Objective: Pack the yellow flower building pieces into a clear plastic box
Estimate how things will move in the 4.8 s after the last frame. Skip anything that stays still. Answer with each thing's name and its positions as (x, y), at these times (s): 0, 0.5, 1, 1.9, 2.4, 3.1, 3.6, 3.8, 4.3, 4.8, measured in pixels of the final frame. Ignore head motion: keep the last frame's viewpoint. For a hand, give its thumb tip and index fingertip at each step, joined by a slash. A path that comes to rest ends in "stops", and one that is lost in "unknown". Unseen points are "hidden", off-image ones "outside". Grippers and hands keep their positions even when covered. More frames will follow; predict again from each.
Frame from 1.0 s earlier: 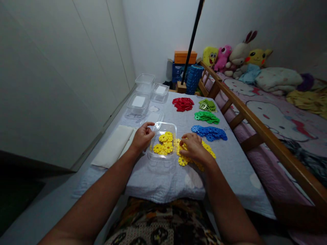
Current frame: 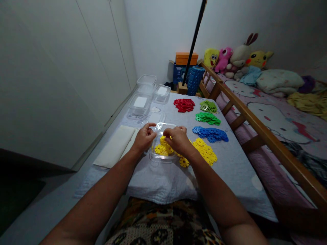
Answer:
right hand: (166, 138)/(163, 138) (183, 133)/(181, 133) (181, 143)/(181, 141) (174, 132)/(172, 134) (186, 130)/(183, 131) (189, 135)/(189, 136) (173, 132)/(171, 134) (172, 134)/(170, 135) (173, 138)/(171, 139) (190, 142)/(188, 140)

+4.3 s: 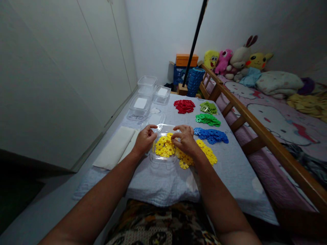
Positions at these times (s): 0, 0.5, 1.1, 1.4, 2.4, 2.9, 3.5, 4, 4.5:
yellow flower piece: hidden hidden (187, 144) (180, 132) hidden hidden hidden hidden hidden
yellow flower piece: hidden hidden hidden hidden hidden (187, 147) (176, 139) hidden hidden
right hand: (173, 139)/(171, 140) (190, 143)/(188, 141) (190, 142)/(189, 142) (184, 132)/(184, 133) (190, 146)/(188, 143) (191, 149)/(189, 148) (180, 139)/(179, 139) (178, 136)/(174, 135) (189, 151)/(186, 148)

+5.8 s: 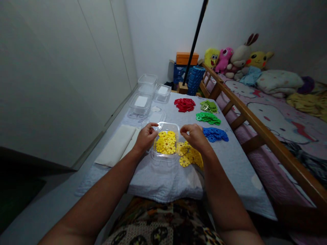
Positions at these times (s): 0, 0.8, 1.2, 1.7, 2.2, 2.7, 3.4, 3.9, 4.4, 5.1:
yellow flower piece: hidden (185, 144) (170, 132) hidden hidden hidden hidden hidden hidden hidden
yellow flower piece: hidden hidden hidden hidden (182, 145) (184, 135) hidden hidden hidden hidden
yellow flower piece: hidden hidden hidden hidden hidden hidden hidden (183, 147) (187, 142) (165, 140)
right hand: (182, 135)/(179, 135) (189, 142)/(188, 143) (174, 131)/(172, 131) (181, 130)/(178, 130) (182, 147)/(182, 144) (186, 135)/(185, 136) (180, 137)/(177, 139) (184, 149)/(181, 147) (189, 140)/(189, 141) (170, 140)/(167, 142)

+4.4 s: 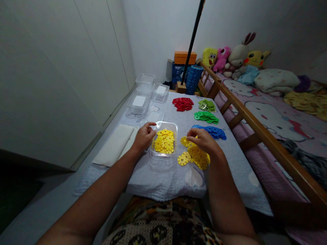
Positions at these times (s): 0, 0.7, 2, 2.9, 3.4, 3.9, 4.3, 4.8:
pile of yellow flower pieces: (197, 157) (197, 157) (197, 157) (197, 157) (197, 157) (197, 153) (192, 151) (196, 152)
yellow flower piece: (185, 141) (164, 139) hidden hidden hidden hidden hidden hidden
right hand: (187, 139)/(187, 140) (168, 140)/(165, 141) (173, 131)/(171, 131) (181, 154)/(181, 146) (176, 153)/(177, 146) (199, 148)/(202, 139) (189, 148)/(191, 139) (179, 146)/(178, 144)

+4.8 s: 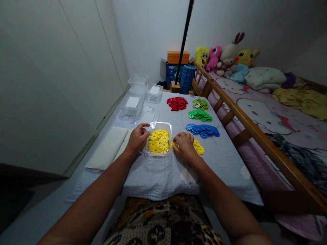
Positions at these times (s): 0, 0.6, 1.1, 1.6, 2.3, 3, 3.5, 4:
yellow flower piece: (174, 145) (163, 133) hidden hidden hidden hidden hidden hidden
yellow flower piece: hidden hidden hidden (183, 136) (164, 131) hidden hidden hidden
yellow flower piece: hidden hidden hidden hidden hidden (183, 135) (183, 134) (161, 133)
right hand: (174, 146)/(173, 143) (167, 132)/(165, 132) (181, 127)/(178, 128) (185, 138)/(184, 136) (167, 129)/(166, 129) (188, 129)/(186, 129) (186, 133)/(184, 132) (165, 131)/(163, 131)

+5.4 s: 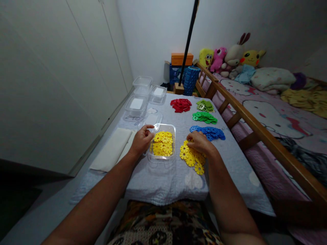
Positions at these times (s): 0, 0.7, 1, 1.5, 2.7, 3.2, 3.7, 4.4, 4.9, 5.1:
yellow flower piece: hidden hidden hidden (178, 144) (168, 136) hidden hidden hidden hidden hidden
yellow flower piece: hidden hidden hidden hidden hidden hidden (182, 142) (168, 142) hidden hidden
right hand: (189, 143)/(187, 141) (194, 155)/(197, 141) (186, 160)/(190, 142) (178, 148)/(177, 141) (172, 137)/(170, 137) (174, 135)/(170, 134) (184, 141)/(183, 140) (172, 142)/(170, 143) (186, 139)/(182, 139) (186, 146)/(183, 144)

